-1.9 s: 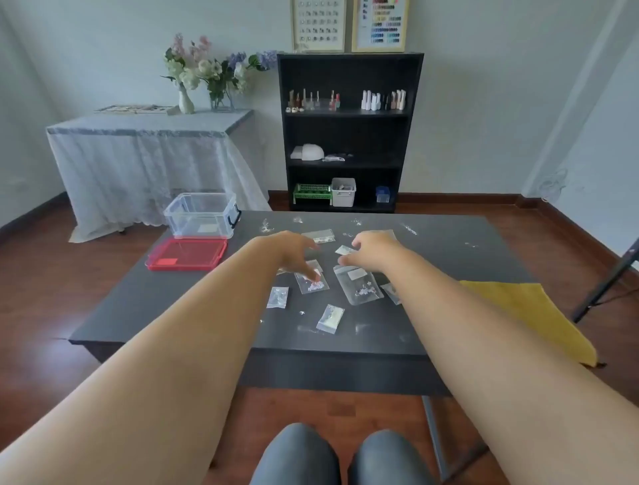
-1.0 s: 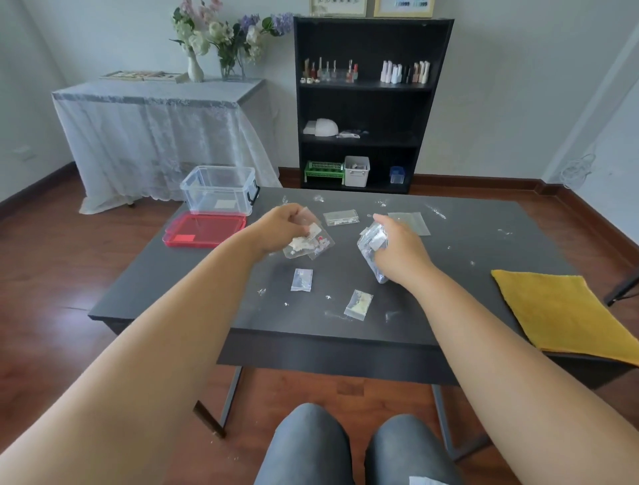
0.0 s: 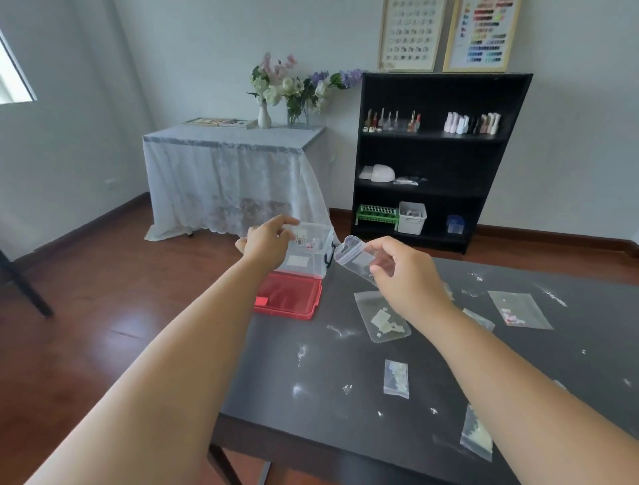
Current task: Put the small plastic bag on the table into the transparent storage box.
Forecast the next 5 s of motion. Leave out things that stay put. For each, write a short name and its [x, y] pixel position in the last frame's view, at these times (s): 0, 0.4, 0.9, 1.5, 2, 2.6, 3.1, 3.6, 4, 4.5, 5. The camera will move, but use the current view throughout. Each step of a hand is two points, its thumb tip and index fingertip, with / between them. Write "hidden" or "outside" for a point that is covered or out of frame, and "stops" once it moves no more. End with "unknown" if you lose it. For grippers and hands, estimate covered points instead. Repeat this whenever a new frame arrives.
transparent storage box: [305, 251] [305, 251] [305, 251] [299, 254] [294, 266] [270, 298] [280, 304] stops
red box lid: [287, 295] [287, 295] [287, 295] [287, 295] [275, 315] [255, 363] [261, 370] [252, 374] stops
labeled plastic bag of silver pieces: [356, 258] [311, 197] [289, 239] hidden hidden hidden hidden hidden hidden hidden hidden
left hand: [283, 230]/[299, 224] [278, 239]/[275, 220] [268, 257]/[265, 237] [271, 262]/[274, 242] [256, 318]/[262, 310] [231, 363]/[244, 348] [238, 362]/[248, 342] [356, 299]/[364, 285] [338, 311]/[335, 284] [341, 316]/[346, 302] [395, 317]/[359, 296]
right hand: [377, 264]/[361, 249] [339, 207]/[320, 195] [312, 238]/[293, 228] [306, 239]/[302, 243] [299, 270]/[293, 273] [275, 298]/[267, 295] [285, 301]/[282, 282] [448, 303]/[436, 288] [511, 315]/[501, 298] [483, 306]/[479, 297] [431, 290]/[424, 284]

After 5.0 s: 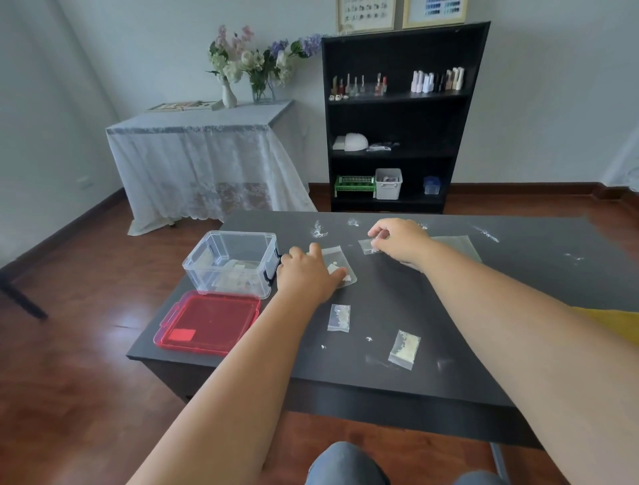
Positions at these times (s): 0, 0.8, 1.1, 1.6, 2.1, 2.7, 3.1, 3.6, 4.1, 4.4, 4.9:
plastic bag of white pieces: [338, 266] [296, 226] [228, 221] hidden hidden hidden hidden hidden hidden hidden hidden
narrow plastic bag: [370, 246] [374, 248] [373, 248] [273, 223] [228, 244] hidden hidden hidden hidden hidden hidden
tiny white plastic bag: [415, 265] [415, 265] [415, 265] [415, 265] [415, 265] [415, 265] [415, 265] [422, 272] [420, 283] [418, 286] [398, 289]
plastic bag of pink beads: [458, 248] [458, 248] [458, 248] [458, 248] [458, 248] [458, 248] [458, 248] [457, 244] [455, 250] [448, 253] [438, 260]
left hand: [342, 268]/[311, 255] [297, 233]/[282, 200] [215, 233]/[221, 220] [221, 245]/[245, 240] [204, 254]/[214, 235] [267, 233]/[274, 211] [395, 258]/[404, 247] [416, 269]/[416, 263] [422, 281]/[411, 272] [418, 284]/[405, 278] [401, 296]/[401, 282]
right hand: [375, 241]/[369, 237] [374, 256]/[369, 236] [364, 250]/[361, 235] [278, 216]/[265, 197] [229, 252]/[223, 242] [327, 233]/[320, 232] [463, 248]/[472, 243] [439, 258]/[478, 238] [449, 263]/[451, 247] [446, 273]/[463, 236] [444, 277]/[443, 269]

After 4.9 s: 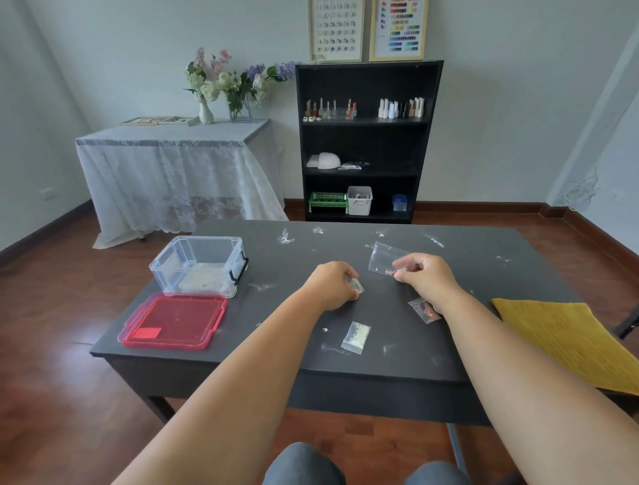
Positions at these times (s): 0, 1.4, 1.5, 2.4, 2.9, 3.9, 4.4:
tiny white plastic bag: [354, 286] [190, 247] [199, 249] hidden hidden hidden hidden
small bag of silvery glitter: hidden hidden hidden [305, 315] [305, 315] [416, 312] [416, 317]
small bag of yellowish glitter: [356, 337] hidden hidden [359, 336] [358, 336] [454, 296] [474, 303]
left hand: [356, 292]/[357, 280] [185, 238]/[183, 239] [192, 238]/[190, 243] [301, 315]/[313, 300] [306, 317]/[314, 314] [426, 314]/[426, 310] [431, 318]/[426, 314]
right hand: [394, 276]/[393, 268] [231, 243]/[225, 234] [243, 244]/[234, 236] [352, 347]/[353, 316] [358, 343]/[347, 324] [459, 294]/[458, 301] [483, 304]/[481, 312]

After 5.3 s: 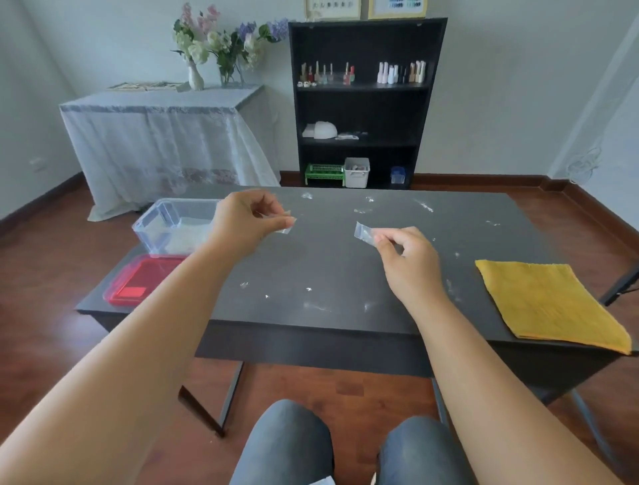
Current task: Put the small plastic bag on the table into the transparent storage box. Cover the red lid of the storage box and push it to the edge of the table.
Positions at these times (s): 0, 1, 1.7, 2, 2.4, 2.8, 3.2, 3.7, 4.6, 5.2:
red box lid: [146, 280] [146, 280] [152, 278] [138, 274] [116, 218] [155, 204] [168, 208] [172, 209] [177, 210] [179, 211]
left hand: [295, 221]/[280, 220] [159, 204]/[164, 197] [131, 268]/[129, 261] [103, 271]/[113, 254] [91, 236]/[79, 218] [133, 217]/[129, 205] [127, 220]/[144, 205] [147, 213]/[152, 207] [152, 213]/[154, 216] [146, 212]/[144, 217]
right hand: [381, 234]/[370, 231] [203, 211]/[196, 207] [194, 270]/[214, 273] [190, 268]/[200, 277] [193, 225]/[192, 220] [211, 201]/[220, 210] [212, 207]/[222, 202] [206, 211]/[218, 207] [209, 213]/[230, 215] [201, 218]/[241, 211]

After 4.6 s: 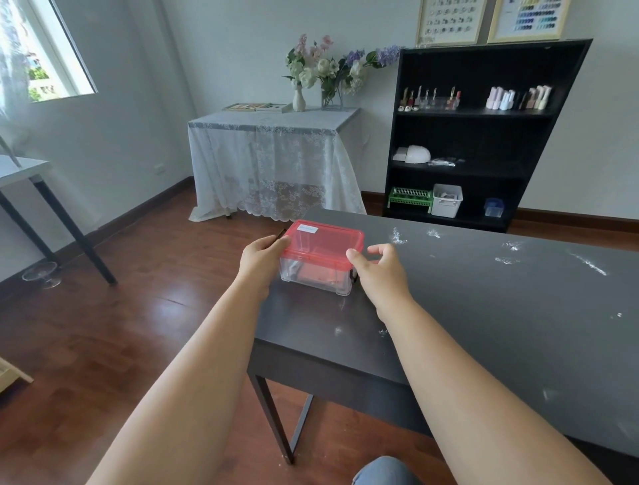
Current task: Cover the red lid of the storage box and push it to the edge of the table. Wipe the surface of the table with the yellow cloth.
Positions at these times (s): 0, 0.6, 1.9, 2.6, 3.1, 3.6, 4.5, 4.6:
transparent storage box: [319, 264] [319, 265] [336, 219] [336, 210] stops
red box lid: [323, 243] [322, 243] [337, 203] [338, 194] stops
left hand: [290, 239]/[292, 243] [285, 238]/[281, 242] [310, 207]/[301, 192] [310, 198]/[315, 192] [327, 194]/[319, 183] [439, 317]/[449, 298] [533, 362]/[509, 335] [535, 363]/[509, 334]
right hand: [349, 248]/[365, 251] [340, 252]/[373, 246] [357, 211]/[371, 198] [356, 201]/[352, 199] [358, 201]/[356, 185] [541, 321]/[522, 304] outside outside

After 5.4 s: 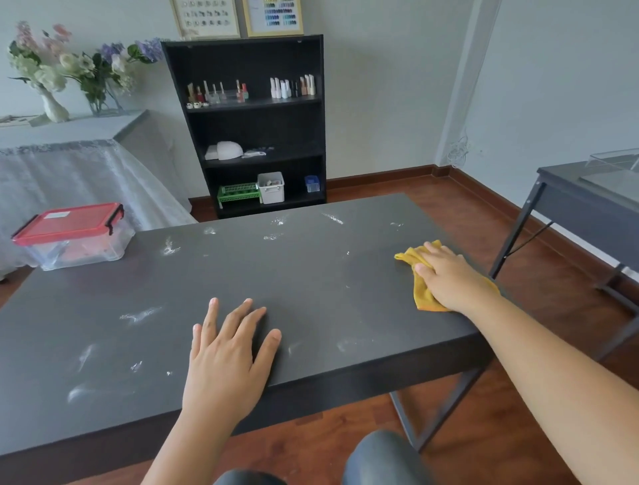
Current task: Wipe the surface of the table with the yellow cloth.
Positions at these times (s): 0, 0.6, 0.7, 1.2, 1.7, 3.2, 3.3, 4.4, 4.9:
yellow cloth: [439, 277] [364, 281] [389, 277] [366, 229] [411, 233] [373, 304] [387, 315] [122, 394] outside
left hand: [272, 330]/[262, 306] [273, 329]/[262, 304] [274, 331]/[264, 305] [273, 329]/[263, 304] [274, 329]/[264, 302] [115, 333]/[124, 315] [102, 334]/[111, 317] outside/[6, 341] outside
right hand: [420, 263]/[417, 247] [338, 276]/[327, 257] [367, 269]/[357, 252] [351, 218]/[349, 209] [398, 223]/[396, 213] [359, 285]/[342, 269] [363, 296]/[346, 281] [95, 406]/[85, 362] outside

